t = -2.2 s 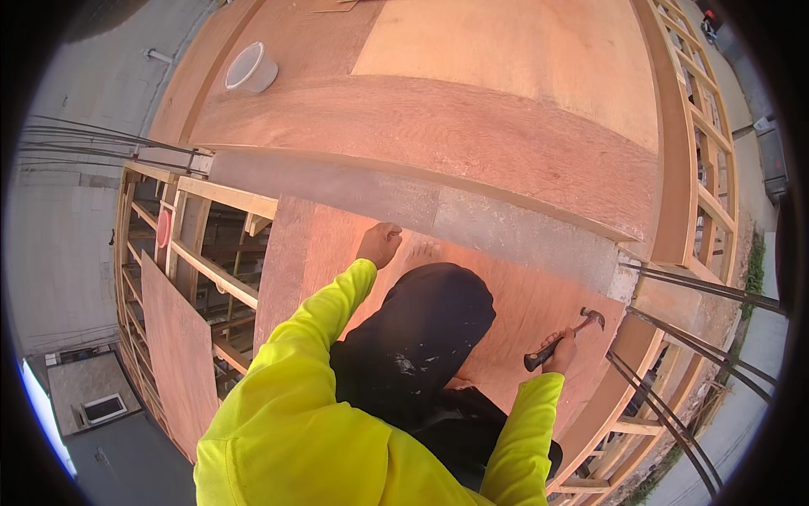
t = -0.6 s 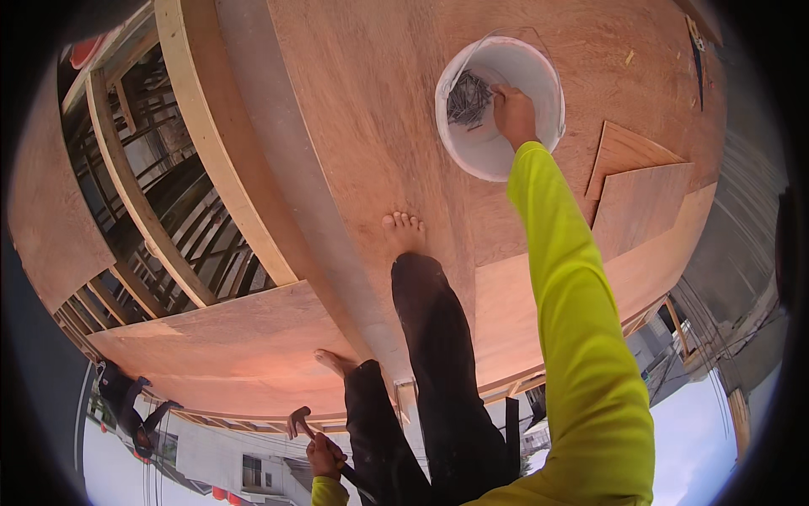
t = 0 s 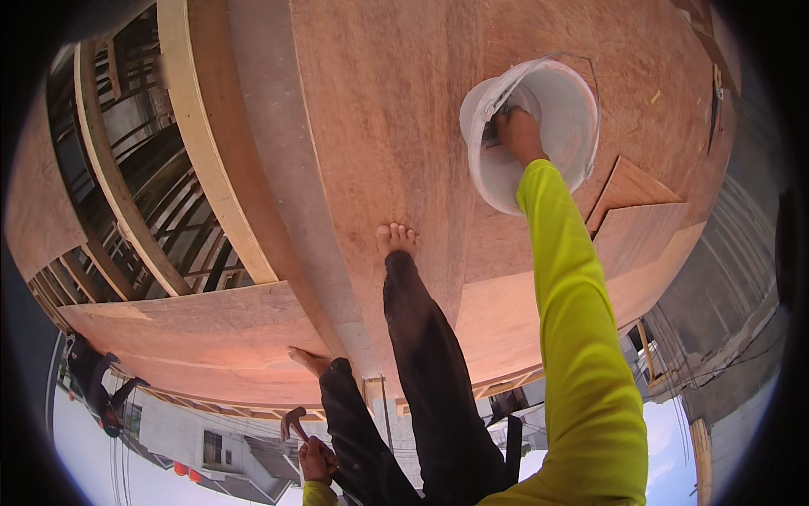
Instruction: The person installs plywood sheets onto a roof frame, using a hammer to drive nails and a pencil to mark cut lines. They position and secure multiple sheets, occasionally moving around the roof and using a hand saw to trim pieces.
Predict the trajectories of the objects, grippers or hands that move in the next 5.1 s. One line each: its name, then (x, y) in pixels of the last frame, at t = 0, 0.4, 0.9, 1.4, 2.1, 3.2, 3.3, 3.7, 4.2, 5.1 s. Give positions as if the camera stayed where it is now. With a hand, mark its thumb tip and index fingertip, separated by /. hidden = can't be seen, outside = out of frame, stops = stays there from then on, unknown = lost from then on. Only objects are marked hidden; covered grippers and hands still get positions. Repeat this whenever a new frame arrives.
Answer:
claw hammer with black and yellow grip: (312, 452) (307, 448) (281, 490) outside outside (169, 476) (165, 472) (151, 456) (145, 442) (131, 390)
handful of nails: (498, 124) (535, 151) (336, 496) outside (198, 503) (168, 472) (164, 469) (159, 458) (153, 445) (136, 395)
left hand: (314, 436)/(319, 449) (314, 440)/(321, 451) (303, 502)/(288, 491) outside outside (166, 474)/(165, 474) (163, 472)/(162, 471) (159, 459)/(158, 459) (153, 445)/(152, 445) (136, 396)/(136, 396)
right hand: (500, 114)/(507, 117) (538, 132)/(533, 135) (337, 494)/(339, 491) outside outside (171, 482)/(169, 473) (166, 476)/(164, 468) (154, 463)/(152, 457) (149, 449)/(147, 445) (134, 395)/(133, 391)

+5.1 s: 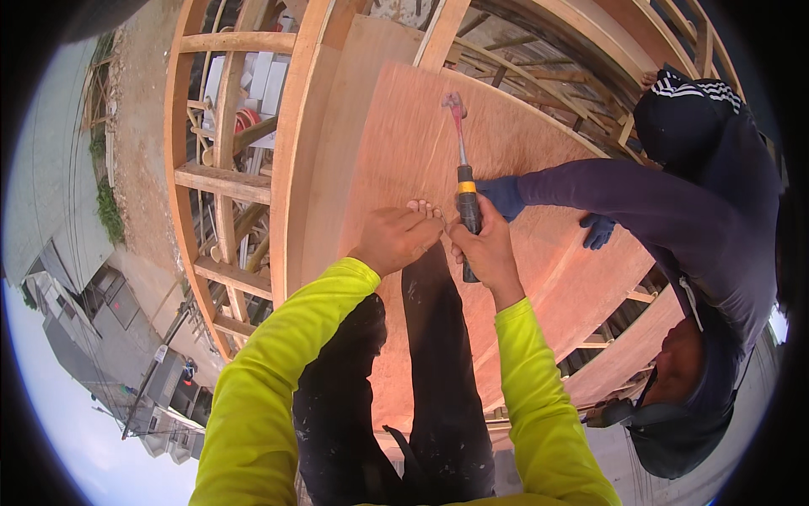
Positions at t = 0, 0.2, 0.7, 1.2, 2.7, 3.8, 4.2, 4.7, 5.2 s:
claw hammer with black and yellow grip: (465, 180) (463, 160) (467, 147) (458, 136) (464, 125) (472, 127) (488, 198) (498, 251) (466, 358)
handful of nails: (435, 221) (442, 200) (414, 83) (420, 79) (409, 84) (388, 86) (423, 131) hidden hidden
left hand: (435, 228)/(438, 223) (437, 205)/(442, 198) (423, 80)/(422, 76) (432, 76)/(431, 71) (414, 79)/(417, 72) (395, 80)/(403, 79) (429, 129)/(427, 129) (450, 162)/(446, 162) (316, 258)/(320, 266)
right hand: (451, 224)/(456, 207) (451, 201)/(456, 187) (449, 171)/(456, 161) (446, 158)/(454, 141) (461, 146)/(470, 131) (462, 143)/(471, 137) (477, 219)/(489, 211) (485, 269)/(497, 265) (451, 372)/(457, 368)

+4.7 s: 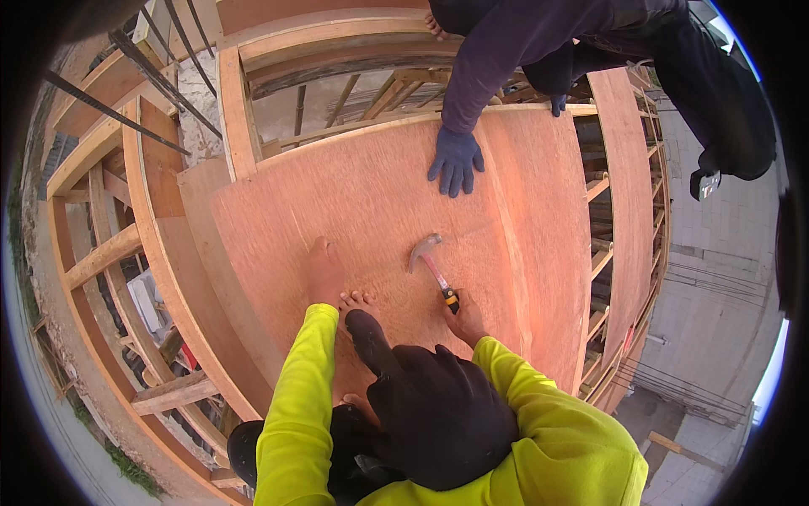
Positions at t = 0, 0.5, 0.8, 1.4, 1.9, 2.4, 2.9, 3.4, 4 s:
claw hammer with black and yellow grip: (442, 282) (497, 393) (547, 438) (589, 456) (643, 434) (653, 433) (655, 430) (650, 386) (587, 239)
handful of nails: hidden hidden hidden (586, 476) (627, 460) (656, 439) (660, 429) (666, 373) (576, 146)
left hand: (329, 244)/(326, 247) (268, 417)/(277, 421) outside (589, 477)/(585, 474) (628, 461)/(624, 462) (659, 433)/(654, 434) (660, 430)/(660, 427) (665, 374)/(665, 373) (579, 148)/(576, 146)
right hand: (445, 307)/(454, 294) (495, 416)/(498, 407) (543, 458)/(543, 454) (584, 481)/(579, 478) (641, 462)/(637, 453) (656, 442)/(649, 439) (658, 434)/(653, 433) (654, 386)/(646, 385) (585, 243)/(583, 239)

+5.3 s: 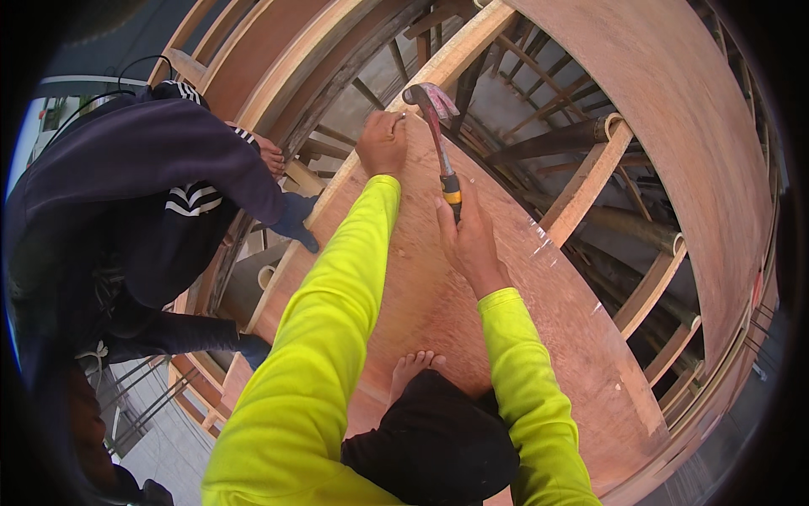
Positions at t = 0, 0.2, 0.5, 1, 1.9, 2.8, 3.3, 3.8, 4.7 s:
claw hammer with black and yellow grip: (449, 177) (444, 174) (445, 171) (441, 170) (516, 318) (519, 429) stops
left hand: (401, 119)/(401, 116) (401, 122)/(401, 117) (400, 121)/(400, 118) (382, 122)/(388, 113) (369, 120)/(372, 105) (442, 339)/(467, 316) (508, 473)/(526, 440) outside outside
right hand: (439, 204)/(452, 176) (438, 197)/(449, 173) (441, 195)/(452, 171) (441, 190)/(449, 168) (512, 328)/(526, 313) (497, 454)/(516, 447) outside outside outside

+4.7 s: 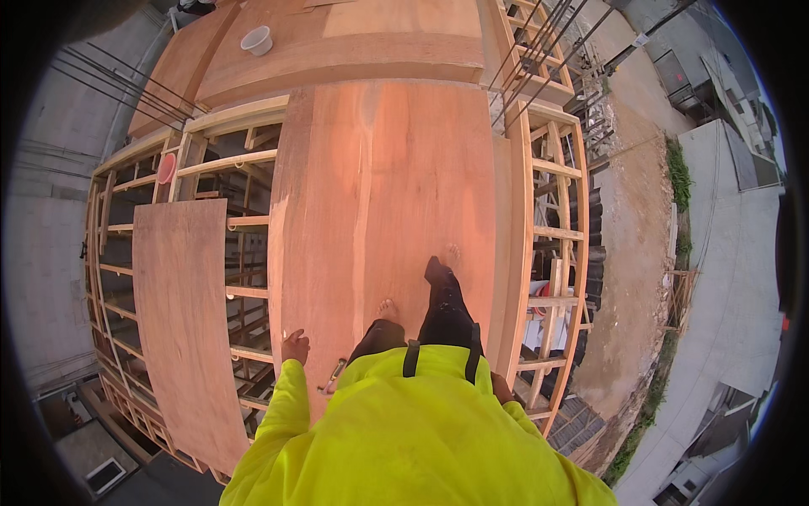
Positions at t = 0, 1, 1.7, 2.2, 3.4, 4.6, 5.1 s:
left hand: (304, 338)/(301, 330) (358, 256)/(355, 253) (322, 158)/(320, 163) (341, 128)/(340, 137) (289, 32)/(289, 37) outside outside
right hand: (478, 380)/(479, 373) (493, 157)/(493, 155) (476, 85)/(475, 86) outside outside outside outside

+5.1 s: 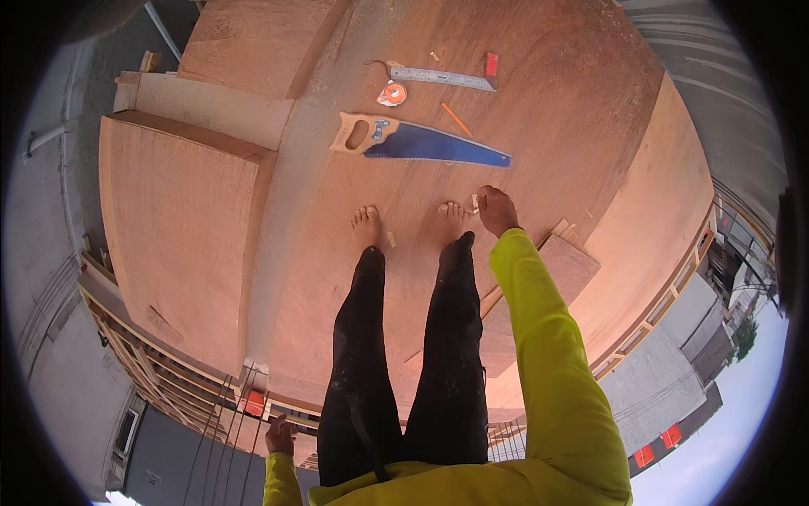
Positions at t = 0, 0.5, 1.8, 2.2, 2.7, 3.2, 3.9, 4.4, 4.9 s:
orange pencil: (456, 119) (479, 102) (398, 478) (382, 489) (407, 489) (430, 496) (445, 492) (442, 486) (437, 465)
left hand: (287, 424)/(286, 414) (369, 445)/(370, 438) (506, 452)/(510, 441) (485, 479)/(486, 473) (488, 483)/(489, 482) (493, 478)/(494, 477) (502, 478)/(502, 478) (498, 477)/(500, 474) (463, 472)/(463, 469)
right hand: (481, 198)/(480, 193) (483, 108)/(488, 101) (414, 479)/(406, 477) (391, 490)/(393, 492) (415, 490)/(415, 490) (437, 496)/(437, 495) (452, 491)/(449, 491) (449, 487)/(441, 485) (438, 468)/(433, 464)

